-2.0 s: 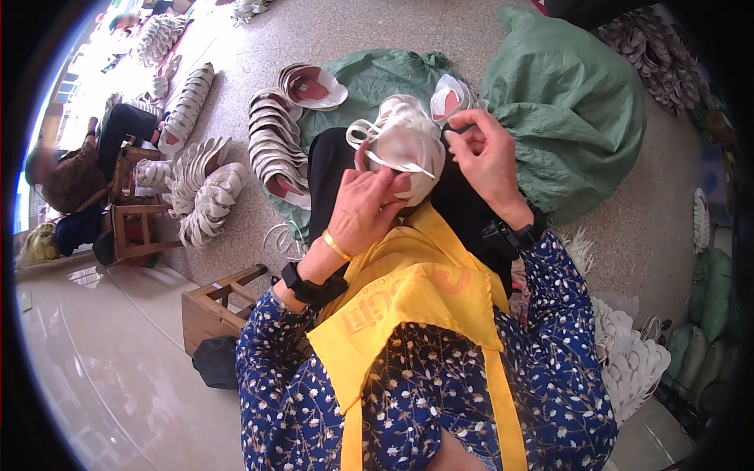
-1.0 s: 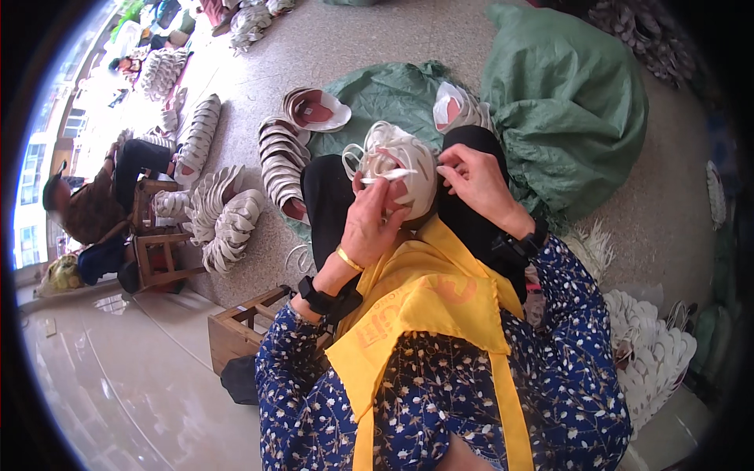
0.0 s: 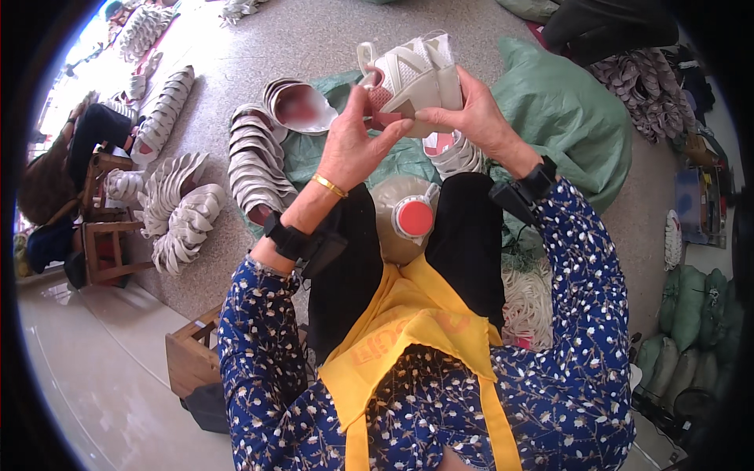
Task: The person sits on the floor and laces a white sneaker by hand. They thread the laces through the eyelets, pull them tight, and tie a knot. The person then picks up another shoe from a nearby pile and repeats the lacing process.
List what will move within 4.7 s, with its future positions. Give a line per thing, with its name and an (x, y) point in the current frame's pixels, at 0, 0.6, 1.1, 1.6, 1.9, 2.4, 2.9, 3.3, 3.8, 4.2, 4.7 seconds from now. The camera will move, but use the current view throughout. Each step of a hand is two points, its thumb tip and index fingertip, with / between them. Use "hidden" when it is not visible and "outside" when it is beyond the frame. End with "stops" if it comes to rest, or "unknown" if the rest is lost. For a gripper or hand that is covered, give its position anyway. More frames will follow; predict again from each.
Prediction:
stack of laced white shoe uppers: (410, 82) (449, 115) (451, 118) (451, 121) (429, 118) stops
stack of white and pink shoe uppers: (298, 106) (298, 106) (298, 106) (298, 106) (298, 106) (307, 107) (350, 119) (359, 91) (427, 129) (480, 182) (437, 217)
left hand: (405, 123)/(381, 97) (338, 182)/(330, 183) (332, 184)/(323, 185) (303, 146)/(290, 147) (298, 116)/(274, 108) (279, 119)/(269, 107) (347, 160)/(345, 123) (334, 103)/(321, 80) (383, 96)/(385, 70) (423, 128)/(423, 92) (422, 227)/(429, 184)
right hand: (420, 114)/(422, 74) (459, 164)/(449, 146) (465, 164)/(458, 157) (467, 169)/(463, 166) (468, 181)/(460, 159) (463, 155)/(459, 136) (413, 135)/(410, 94) (423, 116)/(422, 80) (495, 141)/(485, 88) (524, 180)/(519, 125) (484, 233)/(474, 188)

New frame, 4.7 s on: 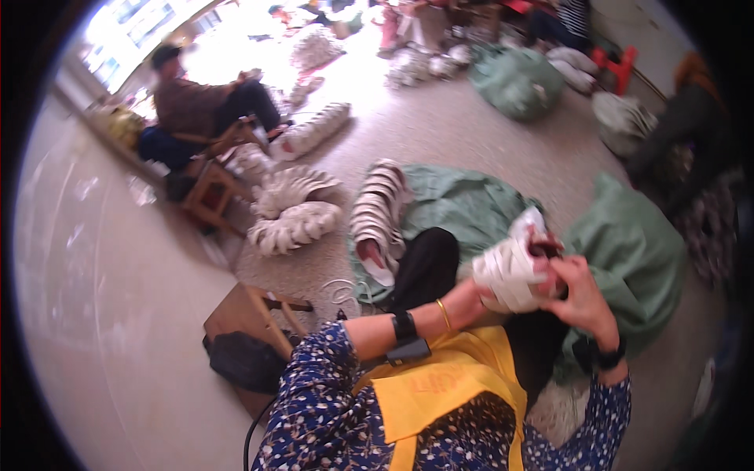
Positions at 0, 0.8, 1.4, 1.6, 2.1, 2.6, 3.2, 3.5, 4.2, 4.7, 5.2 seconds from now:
stack of white and pink shoe uppers: (518, 273) (497, 263) (497, 254) (495, 246) (495, 249) (495, 248) (498, 261) (503, 261) (504, 257) (507, 254) (503, 261)
left hand: (500, 294)/(513, 267) (478, 303)/(472, 299) (488, 287)/(477, 263) (490, 289)/(481, 263) (480, 284)/(479, 259) (478, 283)/(473, 266) (482, 271)/(481, 252) (490, 273)/(493, 264) (497, 282)/(508, 270) (500, 299)/(515, 281) (484, 274)/(493, 252)
right hand: (544, 304)/(545, 267) (511, 297)/(507, 283) (494, 297)/(495, 283) (493, 300)/(493, 285) (489, 295)/(492, 289) (489, 295)/(488, 283) (508, 309)/(507, 291) (506, 315)/(507, 302) (517, 283)/(527, 282) (515, 289)/(520, 284) (517, 289)/(519, 280)

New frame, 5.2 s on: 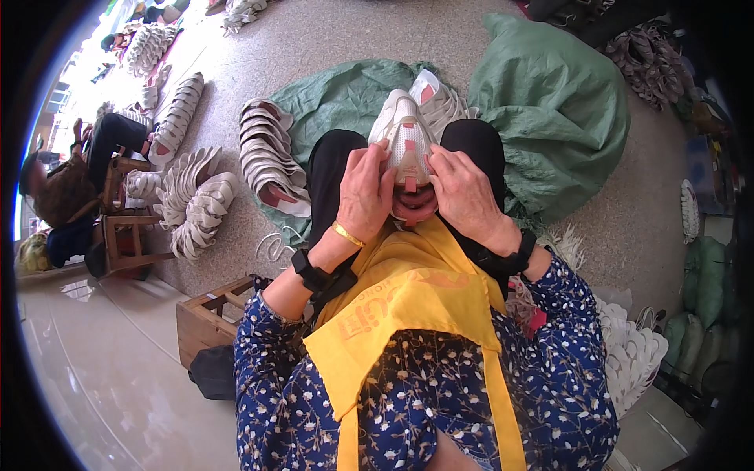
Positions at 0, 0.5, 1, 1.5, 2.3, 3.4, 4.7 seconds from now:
stack of white and pink shoe uppers: (404, 151) (405, 152) (402, 143) (416, 167) (411, 166) (414, 167) (388, 146)
white shoelace: hidden hidden hidden hidden (496, 259) (551, 204) (477, 158)
left hand: (389, 174)/(387, 145) (390, 173)/(391, 144) (390, 176)/(391, 147) (384, 176)/(385, 155) (375, 178)/(371, 171) (377, 169)/(374, 165) (402, 148)/(409, 170)
right hand: (438, 176)/(436, 164) (436, 181)/(435, 166) (423, 186)/(422, 178) (526, 184)/(526, 174) (494, 257)/(498, 258) (560, 200)/(556, 201) (549, 159)/(551, 165)

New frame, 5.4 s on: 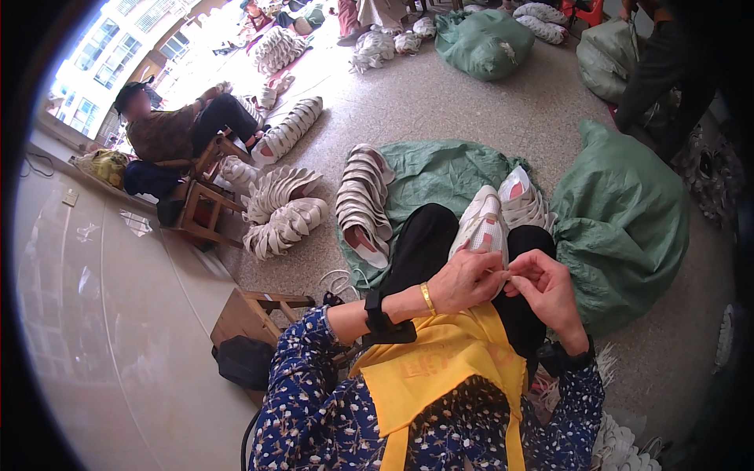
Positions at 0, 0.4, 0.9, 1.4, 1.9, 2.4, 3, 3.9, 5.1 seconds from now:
white shoelace: (507, 277) (495, 268) (516, 268) (525, 267) (499, 263) (500, 234) (498, 231) (491, 231) (482, 224)
left hand: (505, 277)/(496, 274) (466, 247)/(458, 238) (461, 254)/(455, 247) (458, 263)/(454, 255) (461, 262)/(452, 257) (485, 231)/(470, 223) (485, 230)/(473, 225) (485, 229)/(468, 225) (476, 224)/(474, 220)
right hand: (514, 275)/(510, 264) (497, 268)/(499, 264) (498, 272)/(500, 267) (498, 277)/(495, 270) (504, 265)/(505, 262) (505, 238)/(507, 239) (503, 235)/(505, 235) (499, 228)/(499, 229) (489, 225)/(494, 221)

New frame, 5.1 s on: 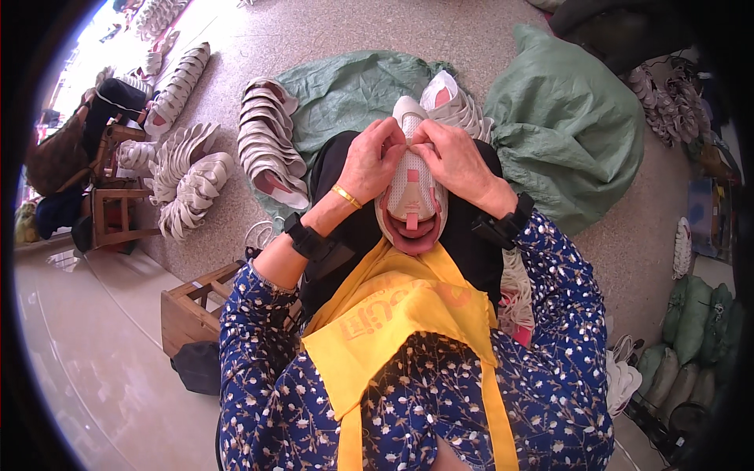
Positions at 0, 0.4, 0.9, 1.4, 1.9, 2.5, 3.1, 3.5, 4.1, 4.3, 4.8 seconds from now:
left hand: (400, 146)/(397, 141) (343, 138)/(339, 139) (352, 160)/(346, 148) (338, 157)/(339, 152) (267, 183)/(270, 177) (132, 239)/(132, 238) (134, 247)/(133, 247) (132, 226)/(130, 226) (338, 220)/(332, 223) (367, 176)/(361, 175) (378, 153)/(377, 152)
right hand: (417, 145)/(422, 139) (443, 159)/(442, 150) (443, 159)/(441, 155) (445, 163)/(445, 159) (481, 170)/(482, 166) (565, 219)/(561, 212) (600, 241)/(597, 235) (592, 229)/(589, 230) (484, 210)/(477, 209) (451, 169)/(449, 163) (437, 147)/(432, 141)

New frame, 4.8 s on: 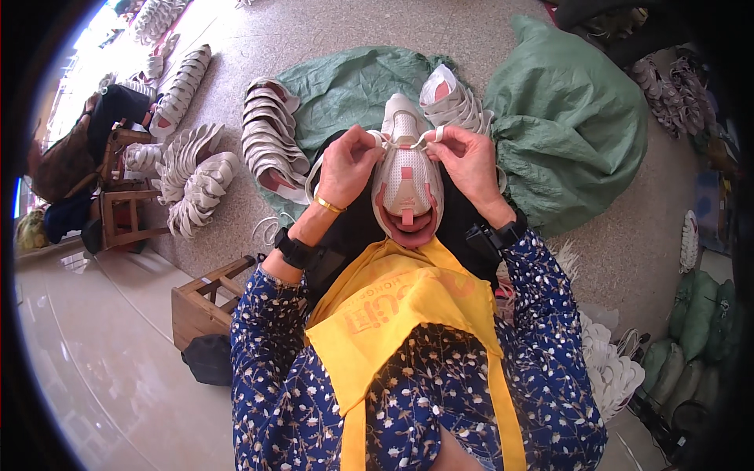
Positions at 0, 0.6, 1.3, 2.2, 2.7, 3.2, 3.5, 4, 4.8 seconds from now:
white shoelace: (405, 146) (403, 147) (407, 148) (405, 145) (419, 144) (426, 145) (430, 145) (402, 150) (403, 152)
left hand: (375, 150)/(374, 149) (380, 140)/(375, 141) (387, 147)/(383, 144) (394, 147)/(380, 143) (418, 157)/(410, 149) (420, 162)/(416, 150) (418, 165)/(418, 150) (377, 165)/(372, 161) (388, 161)/(382, 139)
right hand: (432, 142)/(427, 137) (422, 147)/(423, 141) (422, 148)/(423, 143) (428, 160)/(428, 142) (433, 155)/(430, 145) (432, 154)/(432, 148) (428, 154)/(430, 151) (426, 158)/(429, 147) (404, 171)/(418, 176)

